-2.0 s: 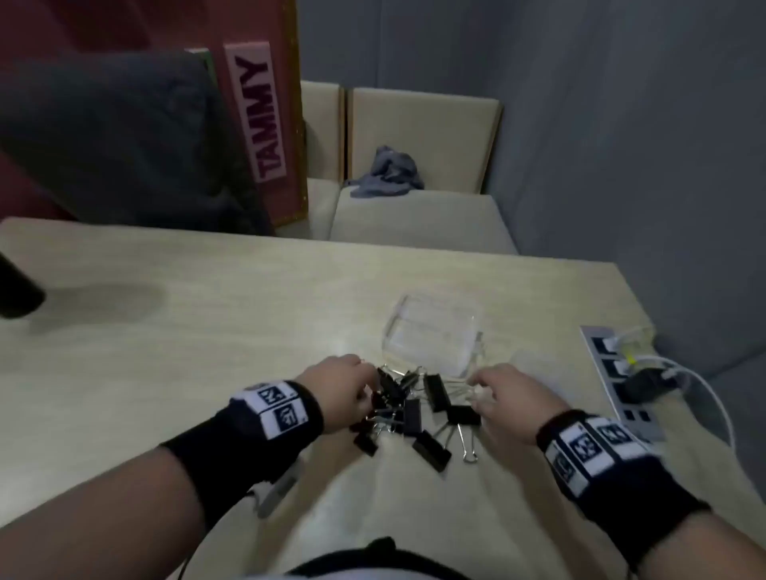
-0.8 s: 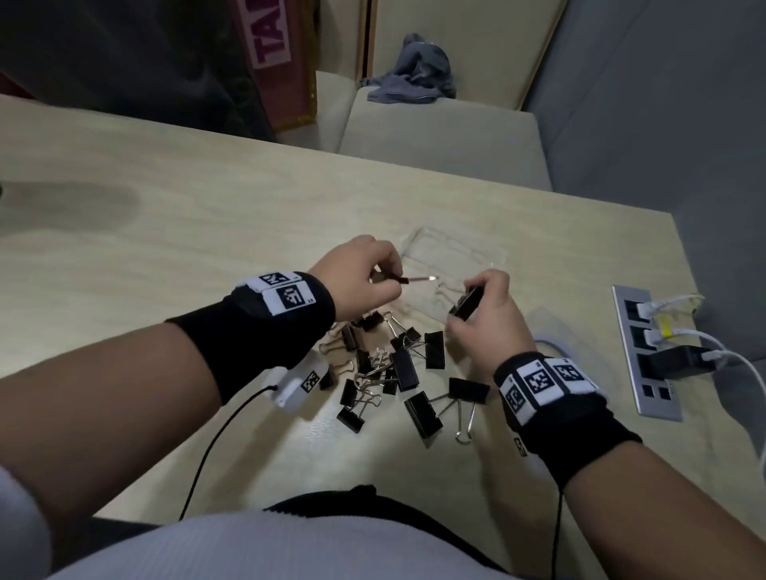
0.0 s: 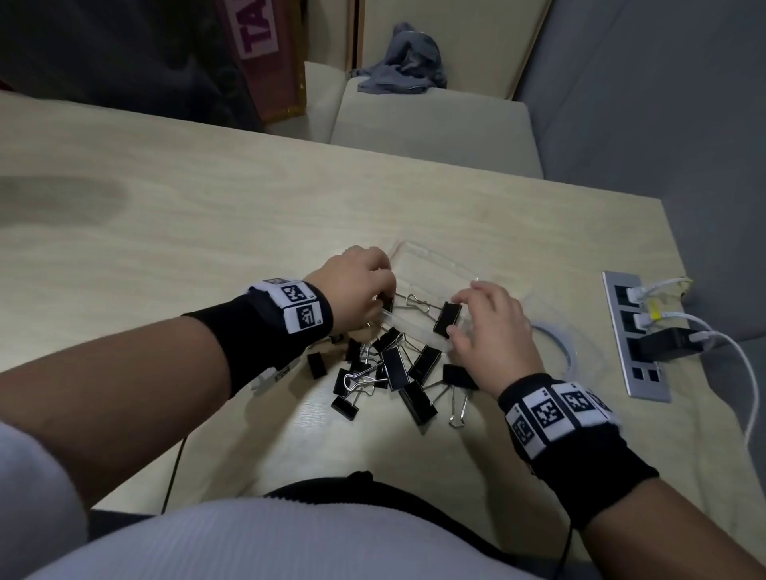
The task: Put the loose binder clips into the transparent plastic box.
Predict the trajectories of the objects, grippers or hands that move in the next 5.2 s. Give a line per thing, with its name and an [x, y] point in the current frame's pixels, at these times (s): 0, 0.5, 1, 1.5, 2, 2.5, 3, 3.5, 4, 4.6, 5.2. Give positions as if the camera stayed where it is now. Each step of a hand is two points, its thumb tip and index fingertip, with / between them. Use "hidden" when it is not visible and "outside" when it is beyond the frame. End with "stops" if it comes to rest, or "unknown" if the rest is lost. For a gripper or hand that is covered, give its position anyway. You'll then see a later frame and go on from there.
large black binder clip: [394, 367] [391, 385] [386, 301] [396, 305] [405, 296] stops
large black binder clip: [424, 364] [435, 383] [468, 346] [445, 287] [441, 319] stops
large black binder clip: [416, 403] [416, 403] [416, 403] [416, 403] [416, 403] [422, 412] [389, 407] [383, 305] stops
large black binder clip: [458, 377] [458, 377] [458, 377] [458, 377] [458, 377] [460, 389] [468, 367] [482, 283] [447, 303] stops
small black binder clip: hidden [331, 307] [331, 307] [331, 307] [331, 307] [331, 307] [331, 307] hidden hidden [324, 324] [310, 331]
small black binder clip: hidden hidden hidden hidden hidden hidden hidden hidden hidden [395, 360] [414, 375]
left hand: [378, 303]/[386, 293] [390, 390]/[397, 372] [399, 307]/[397, 289] [405, 288]/[402, 286] [392, 291]/[401, 277] [383, 426]/[422, 395] [389, 418]/[400, 395] [378, 307]/[390, 300] [348, 302]/[360, 297] [318, 324]/[333, 317] [312, 346]/[311, 323]
right hand: [451, 328]/[453, 301] [431, 386]/[434, 371] [463, 365]/[468, 350] [445, 311]/[439, 296] [444, 322]/[435, 299] [455, 391]/[470, 375] [453, 378]/[463, 346] [472, 274]/[484, 288] [441, 290]/[468, 311] [397, 383]/[393, 364] [412, 380]/[413, 362]

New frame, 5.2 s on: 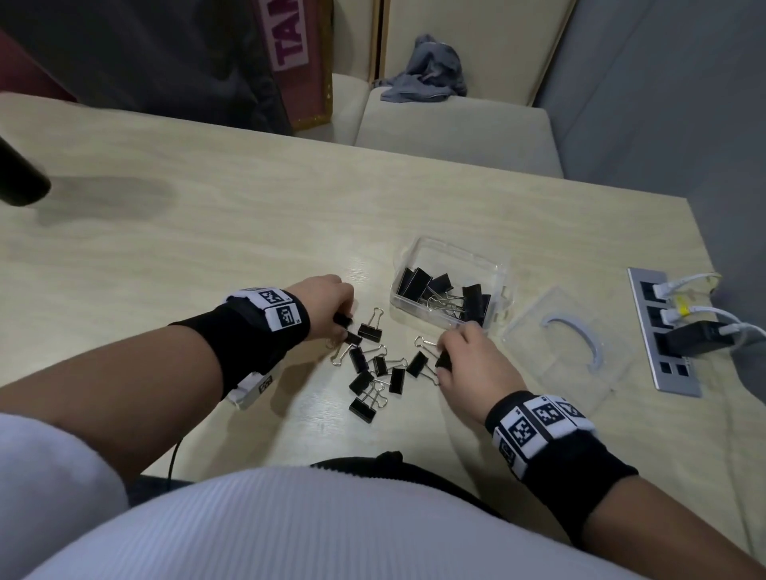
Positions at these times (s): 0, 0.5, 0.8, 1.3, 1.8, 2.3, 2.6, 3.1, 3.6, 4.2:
small black binder clip: [342, 319] [355, 288] [406, 243] [441, 257] [441, 257] [441, 257] hidden hidden hidden hidden
small black binder clip: [444, 359] [451, 349] [498, 267] [481, 267] stops
small black binder clip: [358, 359] [358, 359] [358, 359] [358, 359] [380, 351] [388, 334] [444, 251] [427, 260] stops
small black binder clip: [381, 366] [381, 366] [381, 366] [381, 366] [381, 366] [381, 366] [381, 366] [381, 366] [381, 366] [423, 361]
small black binder clip: [416, 364] [416, 364] [416, 364] [416, 364] [439, 363] [484, 281] [460, 265] stops
left hand: [344, 333]/[343, 311] [362, 296]/[365, 296] [413, 259]/[422, 242] [398, 270]/[402, 270] [374, 358]/[386, 346] [384, 337]/[385, 330] [432, 246]/[442, 238] [412, 290]/[423, 282] [401, 280]/[411, 267] [351, 334]/[351, 318]
right hand: [439, 367]/[440, 350] [438, 363]/[442, 347] [477, 279]/[489, 268] [434, 315]/[427, 308] [435, 370]/[435, 360] [476, 287]/[477, 275] [489, 258]/[497, 240] [468, 305]/[467, 294] [456, 320]/[456, 300] [425, 372]/[413, 365]

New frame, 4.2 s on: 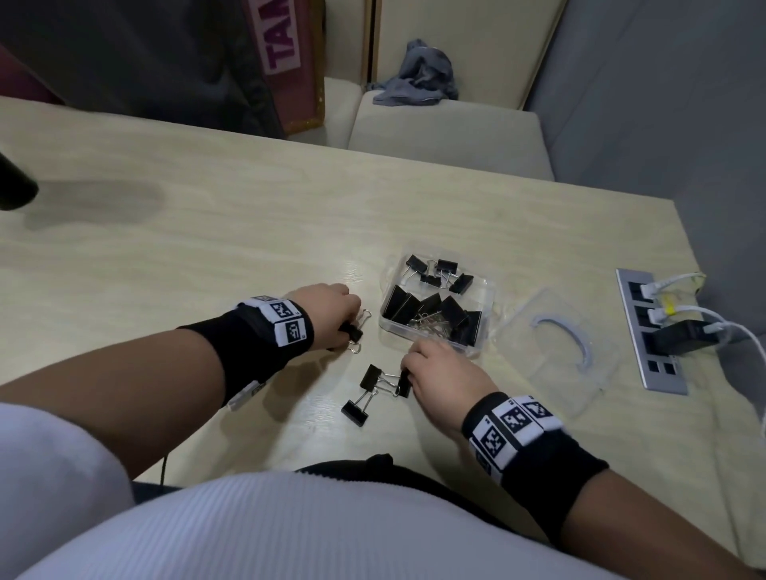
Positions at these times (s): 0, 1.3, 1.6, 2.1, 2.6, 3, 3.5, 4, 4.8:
small black binder clip: [352, 331] [407, 283] [407, 283] [407, 283] [407, 283] [407, 283] [407, 283] [407, 283] hidden
small black binder clip: [350, 325] [350, 325] [350, 325] [350, 325] [350, 325] [360, 351] [363, 340] [401, 246] [410, 266]
small black binder clip: [413, 362] [482, 278] [482, 278] [482, 278] [482, 278] [482, 278] [482, 278] [482, 278] hidden
small black binder clip: [403, 385] [410, 379] [412, 378] [466, 289] hidden hidden hidden hidden hidden
small black binder clip: [354, 414] [354, 414] [354, 414] [354, 414] [354, 414] [374, 401] [418, 414] [425, 386] [436, 339]
left hand: [343, 337]/[343, 320] [364, 290]/[365, 285] [339, 364]/[338, 339] [363, 278]/[354, 267] [367, 282]/[370, 278] [345, 358]/[361, 343] [350, 365]/[358, 338] [382, 259]/[397, 249] [389, 309]/[387, 281]
right hand: [417, 373]/[404, 367] [400, 377]/[390, 365] [410, 382]/[404, 364] [455, 299]/[461, 290] [402, 351]/[391, 342] [392, 419]/[368, 401] [409, 384]/[408, 373] [413, 382]/[411, 378] [421, 348]/[419, 339]

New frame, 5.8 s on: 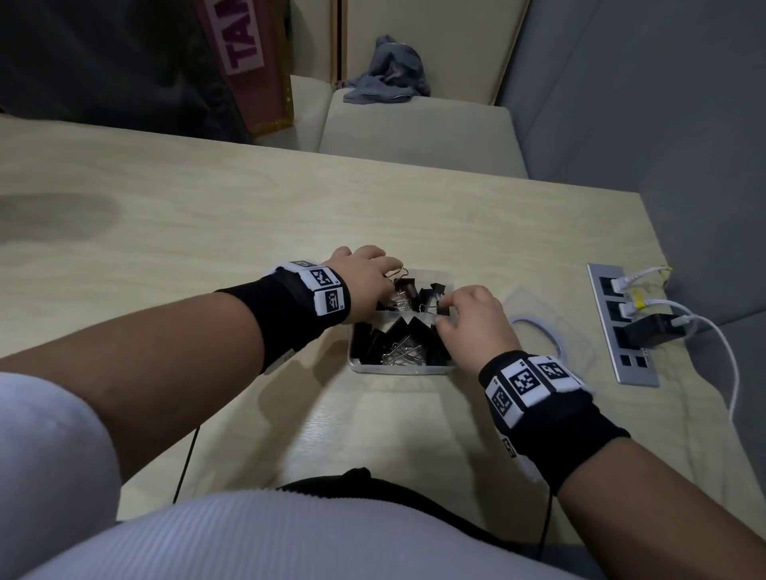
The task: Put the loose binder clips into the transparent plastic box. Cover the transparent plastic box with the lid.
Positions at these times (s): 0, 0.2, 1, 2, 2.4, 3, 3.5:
transparent lid with handle: [541, 335] [541, 335] [525, 345] [396, 332] [399, 324] [399, 320] [401, 315]
left hand: [380, 308]/[391, 299] [387, 315]/[393, 305] [371, 293]/[386, 283] [360, 293]/[360, 262] [361, 295]/[348, 263] [364, 312]/[348, 270] [348, 304]/[342, 279]
right hand: [443, 313]/[442, 302] [442, 314]/[441, 302] [475, 355]/[511, 329] [406, 343]/[405, 321] [464, 319]/[471, 311] [461, 312]/[461, 320] [460, 311]/[460, 307]

